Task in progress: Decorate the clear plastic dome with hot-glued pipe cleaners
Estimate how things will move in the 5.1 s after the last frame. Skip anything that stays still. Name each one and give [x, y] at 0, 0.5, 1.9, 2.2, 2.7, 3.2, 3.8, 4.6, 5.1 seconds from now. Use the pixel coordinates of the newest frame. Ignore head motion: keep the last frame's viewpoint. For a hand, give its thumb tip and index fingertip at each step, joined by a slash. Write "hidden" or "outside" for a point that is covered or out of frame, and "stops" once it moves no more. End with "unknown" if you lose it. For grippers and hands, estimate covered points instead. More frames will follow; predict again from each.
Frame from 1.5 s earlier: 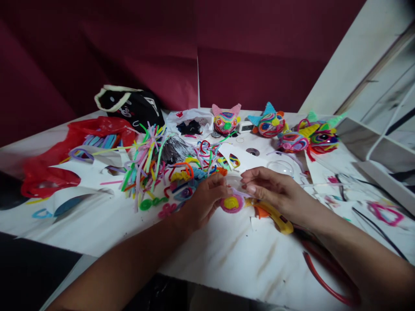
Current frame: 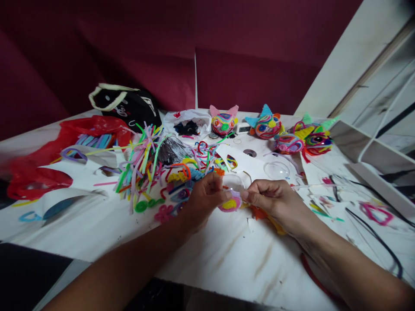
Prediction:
lavender pipe cleaner: [239, 194] [239, 194] [246, 195] [248, 196] [252, 200] [256, 207] [262, 179] [260, 188] [255, 196]
left hand: [234, 194]/[219, 191] [233, 193]/[218, 190] [231, 191]/[218, 188] [232, 192]/[218, 189] [232, 190]/[219, 188] [231, 191]/[219, 188] [225, 186]/[213, 184] [230, 190]/[215, 188] [232, 193]/[217, 191]
right hand: [238, 195]/[251, 206] [242, 194]/[249, 206] [254, 199]/[253, 205] [251, 199]/[252, 204] [253, 197]/[253, 209] [259, 202]/[253, 214] [294, 178]/[249, 201] [255, 190]/[253, 202] [260, 202]/[259, 207]

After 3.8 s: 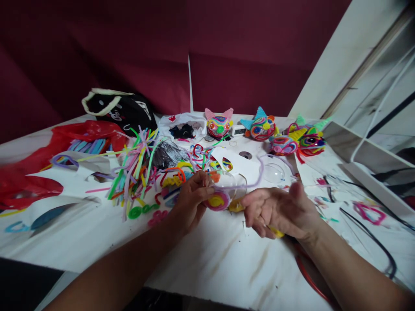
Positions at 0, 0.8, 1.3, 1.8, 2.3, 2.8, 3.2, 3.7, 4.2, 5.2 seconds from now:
clear plastic dome with pink and yellow coil: [222, 193] [224, 194] [224, 200] [224, 200] [227, 203] [229, 205] stops
lavender pipe cleaner: [254, 183] [253, 192] [248, 200] [253, 202] [253, 215] [257, 217] [250, 215] [253, 221] [250, 219] [247, 220]
left hand: [217, 190]/[206, 189] [222, 195]/[209, 193] [224, 198]/[211, 196] [224, 198]/[211, 196] [228, 204]/[214, 198] [229, 207]/[215, 200] [229, 207]/[216, 200] [229, 204]/[216, 200] [234, 209]/[218, 203] [230, 207]/[217, 201]
right hand: [285, 182]/[242, 206] [248, 194]/[246, 206] [253, 206]/[252, 211] [256, 210]/[250, 211] [257, 211]/[259, 227] [252, 212]/[261, 223] [252, 216]/[258, 225] [249, 218]/[253, 228] [255, 223]/[263, 236] [251, 224]/[255, 234]

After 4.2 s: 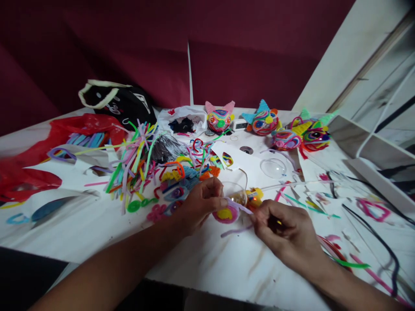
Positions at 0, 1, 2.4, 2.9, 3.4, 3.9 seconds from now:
clear plastic dome with pink and yellow coil: [228, 204] [228, 202] [214, 183] [211, 182] [217, 186] [219, 188]
lavender pipe cleaner: [248, 214] [245, 215] [242, 186] [238, 182] [246, 198] [248, 210]
yellow hot glue gun: [254, 198] [254, 198] [259, 189] [294, 175] [305, 199] [294, 205]
left hand: [232, 204]/[216, 197] [228, 202]/[215, 196] [213, 178]/[203, 177] [211, 177]/[199, 176] [217, 185]/[204, 183] [219, 188]/[206, 185]
right hand: [253, 219]/[262, 231] [250, 219]/[254, 230] [268, 201]/[267, 201] [298, 196]/[307, 188] [284, 213]/[292, 203] [280, 224]/[282, 203]

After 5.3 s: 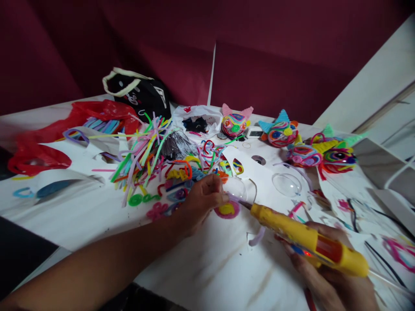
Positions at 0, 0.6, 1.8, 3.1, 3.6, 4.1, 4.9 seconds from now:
lavender pipe cleaner: [260, 235] [255, 231] [257, 232] [251, 207] [251, 207] [252, 196] [260, 207]
yellow hot glue gun: [309, 241] [308, 242] [305, 242] [304, 243] [300, 243] hidden [290, 214]
left hand: [231, 199]/[218, 193] [229, 195]/[217, 190] [231, 200]/[218, 195] [227, 192]/[216, 191] [226, 190]/[215, 190] [226, 187]/[218, 183] [232, 192]/[216, 190]

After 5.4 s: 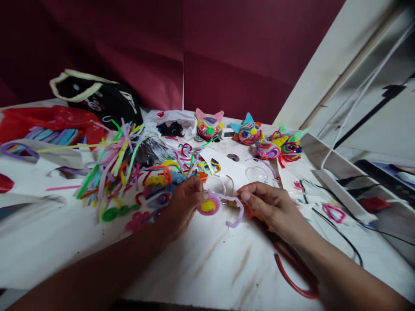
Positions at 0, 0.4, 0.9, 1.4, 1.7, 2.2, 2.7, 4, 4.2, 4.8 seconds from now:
clear plastic dome with pink and yellow coil: [211, 198] [212, 200] [211, 200] [211, 199] [211, 199] [212, 199] [210, 200] [220, 210] [220, 212] [217, 208]
lavender pipe cleaner: [240, 206] [239, 220] [236, 220] [234, 220] [232, 219] [229, 214] [226, 217] [240, 218] [240, 219] [233, 222]
left hand: [211, 196]/[199, 195] [213, 200]/[200, 196] [212, 199]/[199, 196] [212, 199]/[199, 196] [212, 198]/[198, 196] [208, 194]/[197, 195] [206, 194]/[196, 196] [222, 200]/[215, 201] [225, 205]/[216, 204] [222, 205]/[205, 203]
right hand: [243, 194]/[240, 199] [225, 201]/[229, 205] [224, 203]/[229, 209] [222, 202]/[228, 208] [218, 200]/[228, 209] [221, 195]/[232, 213] [221, 195]/[219, 199] [224, 202]/[231, 204] [222, 206]/[231, 206] [223, 207]/[226, 199]

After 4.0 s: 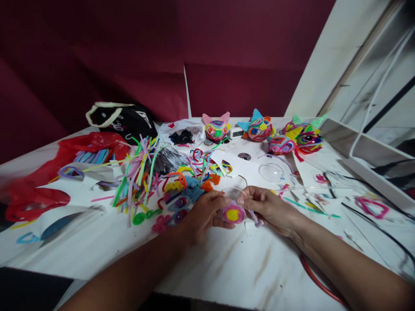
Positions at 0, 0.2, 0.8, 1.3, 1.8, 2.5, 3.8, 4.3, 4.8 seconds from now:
clear plastic dome with pink and yellow coil: [233, 210] [233, 212] [229, 208] [228, 201] [227, 201] [228, 203] [227, 201] [223, 199] [221, 196]
lavender pipe cleaner: [254, 216] [253, 218] [246, 221] [243, 217] [245, 216] [243, 206] [242, 198] [243, 177] [238, 174]
yellow hot glue gun: [273, 194] [273, 194] [273, 194] [273, 194] [273, 194] [273, 194] [273, 194] [265, 201] [267, 200]
left hand: [234, 199]/[228, 201] [237, 204]/[228, 204] [234, 204]/[218, 203] [231, 199]/[215, 200] [230, 199]/[213, 200] [230, 202]/[214, 201] [228, 198]/[214, 199] [221, 190]/[211, 195] [218, 188]/[211, 192]
right hand: [235, 202]/[243, 203] [234, 206]/[244, 205] [234, 206]/[238, 198] [235, 202]/[243, 204] [237, 204]/[240, 209] [242, 200]/[244, 209] [245, 192]/[251, 203] [278, 210]/[276, 205] [277, 207]/[276, 207]

